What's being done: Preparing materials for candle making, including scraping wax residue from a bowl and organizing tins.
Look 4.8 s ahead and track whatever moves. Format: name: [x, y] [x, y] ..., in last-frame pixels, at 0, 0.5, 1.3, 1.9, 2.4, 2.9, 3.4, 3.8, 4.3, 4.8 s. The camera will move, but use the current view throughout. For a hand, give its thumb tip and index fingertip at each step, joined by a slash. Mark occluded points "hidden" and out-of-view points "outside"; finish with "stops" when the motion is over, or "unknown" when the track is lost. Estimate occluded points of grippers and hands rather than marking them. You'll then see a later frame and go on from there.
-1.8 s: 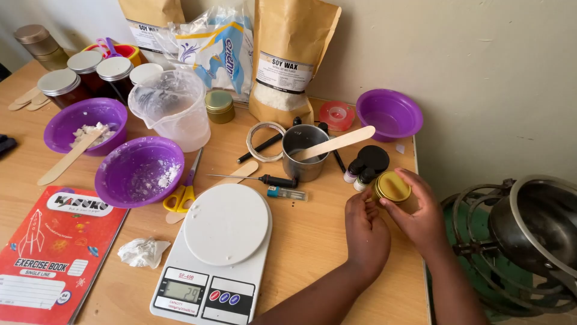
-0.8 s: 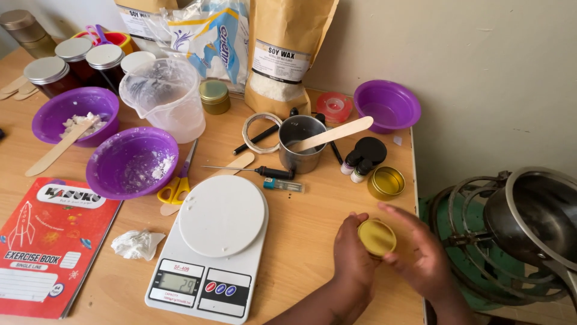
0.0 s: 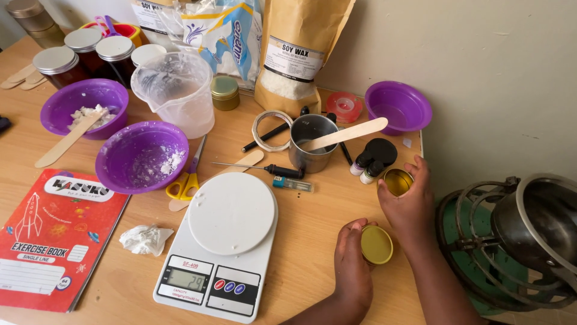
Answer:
gold tin lid: [376, 245] [376, 245] [377, 246] [378, 245] [376, 244] [386, 238] [403, 225] [402, 183] [396, 185] [397, 184]
gold tin base: [396, 184] [395, 185] [397, 186] [398, 190] [393, 197] stops
left hand: [356, 227]/[366, 221] [357, 227]/[366, 222] [358, 227]/[368, 222] [358, 227]/[367, 222] [354, 227]/[365, 220] [345, 216]/[366, 215] [355, 216]/[392, 215] [353, 217]/[386, 219] stops
right hand: [381, 183]/[416, 158] [382, 186]/[401, 171] [383, 193]/[418, 166] [387, 199]/[428, 160] [414, 211]/[445, 164] [415, 242]/[407, 207] [406, 225]/[413, 195] [391, 186]/[403, 160] [387, 188]/[397, 162] [387, 190]/[399, 166]

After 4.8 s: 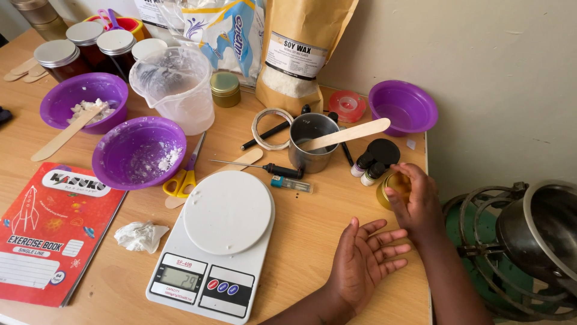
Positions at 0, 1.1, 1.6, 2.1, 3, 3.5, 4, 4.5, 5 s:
left hand: [352, 218]/[387, 224] [340, 221]/[368, 229] stops
right hand: [388, 192]/[401, 167] [381, 218]/[399, 173] [379, 218]/[397, 174] [382, 223]/[393, 181] [387, 239]/[381, 210] [389, 238]/[380, 210] [390, 237]/[381, 210] [390, 213]/[434, 169] [383, 206]/[424, 166]

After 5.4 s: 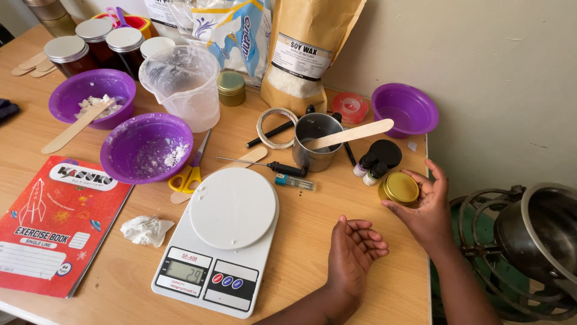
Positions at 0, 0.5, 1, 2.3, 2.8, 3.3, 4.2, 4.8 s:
crumpled white tissue: [145, 230] [145, 230] [145, 230] [144, 221] [334, 205] [352, 219] [347, 202] [338, 220]
left hand: [339, 217]/[370, 226] [340, 217]/[369, 225] [340, 217]/[370, 225] [141, 233]/[140, 213] [325, 205]/[325, 197] [337, 218]/[344, 212] [334, 211]/[334, 196] [344, 207]/[334, 212]
right hand: [385, 204]/[425, 162] [388, 200]/[426, 160] [389, 197]/[429, 157] [406, 251]/[402, 245] [346, 218]/[354, 200] [350, 212]/[370, 226] [351, 210]/[348, 211] [337, 233]/[344, 198]

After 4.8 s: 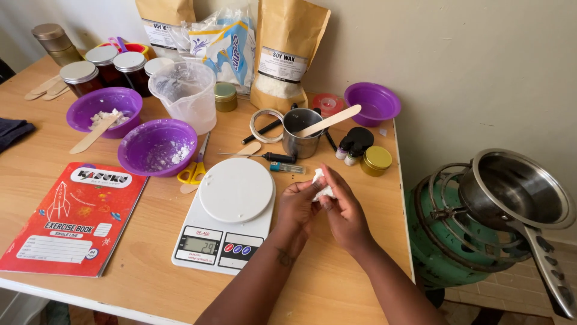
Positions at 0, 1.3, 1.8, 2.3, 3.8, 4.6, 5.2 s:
crumpled white tissue: [322, 185] [325, 184] [340, 183] [289, 199] [226, 243] [303, 199] [318, 196]
left hand: [327, 176]/[319, 184] [322, 179]/[326, 173] [296, 208]/[288, 185] [244, 258]/[178, 204] [246, 259]/[172, 209] [309, 211]/[310, 184] [304, 209]/[321, 198]
right hand: [323, 197]/[325, 167] [322, 193]/[325, 179] [343, 188]/[343, 177] [297, 214]/[291, 198] [232, 255]/[227, 234] [315, 184]/[313, 194] [323, 179]/[309, 183]

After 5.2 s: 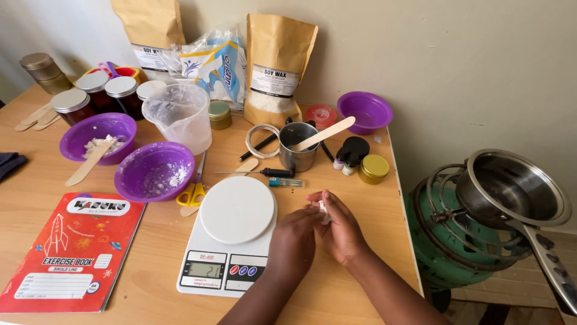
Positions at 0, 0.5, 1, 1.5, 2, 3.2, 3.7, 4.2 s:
crumpled white tissue: [323, 212] [332, 209] [331, 211] [334, 211] [327, 197] hidden [339, 198] [287, 199]
left hand: [309, 226]/[326, 214] [374, 267]/[380, 271] unknown
right hand: [326, 193]/[312, 198] [343, 183]/[322, 198] [337, 184]/[318, 200] [345, 185]/[320, 200] [331, 187]/[321, 171] [339, 186]/[331, 208] [353, 200]/[331, 185] [324, 204]/[333, 173]

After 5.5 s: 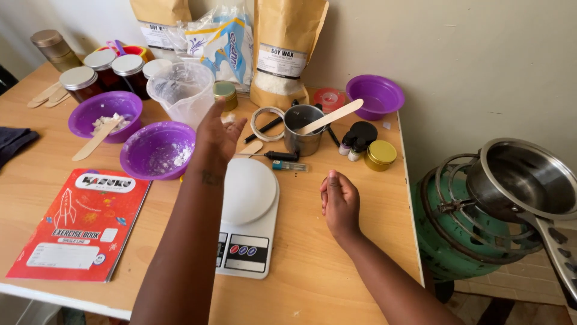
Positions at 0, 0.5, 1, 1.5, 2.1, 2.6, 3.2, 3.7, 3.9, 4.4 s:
white digital kitchen scale: [241, 217] [236, 219] [301, 238] [330, 234] stops
purple bowl with wax residue: [159, 151] [159, 151] [159, 151] [159, 151] [149, 148] [178, 160] [248, 204] stops
left hand: [222, 98]/[218, 116] [183, 170]/[202, 183] [250, 202]/[259, 201] [223, 191]/[203, 186] [144, 181]/[148, 188] [152, 182]/[155, 194] [164, 157]/[180, 160] [126, 115]/[127, 127] [122, 123]/[118, 132] [128, 150]/[119, 145]
right hand: [334, 172]/[323, 191] [309, 186]/[301, 183] [340, 226]/[333, 204] [383, 237]/[383, 213] [382, 234]/[378, 215] stops

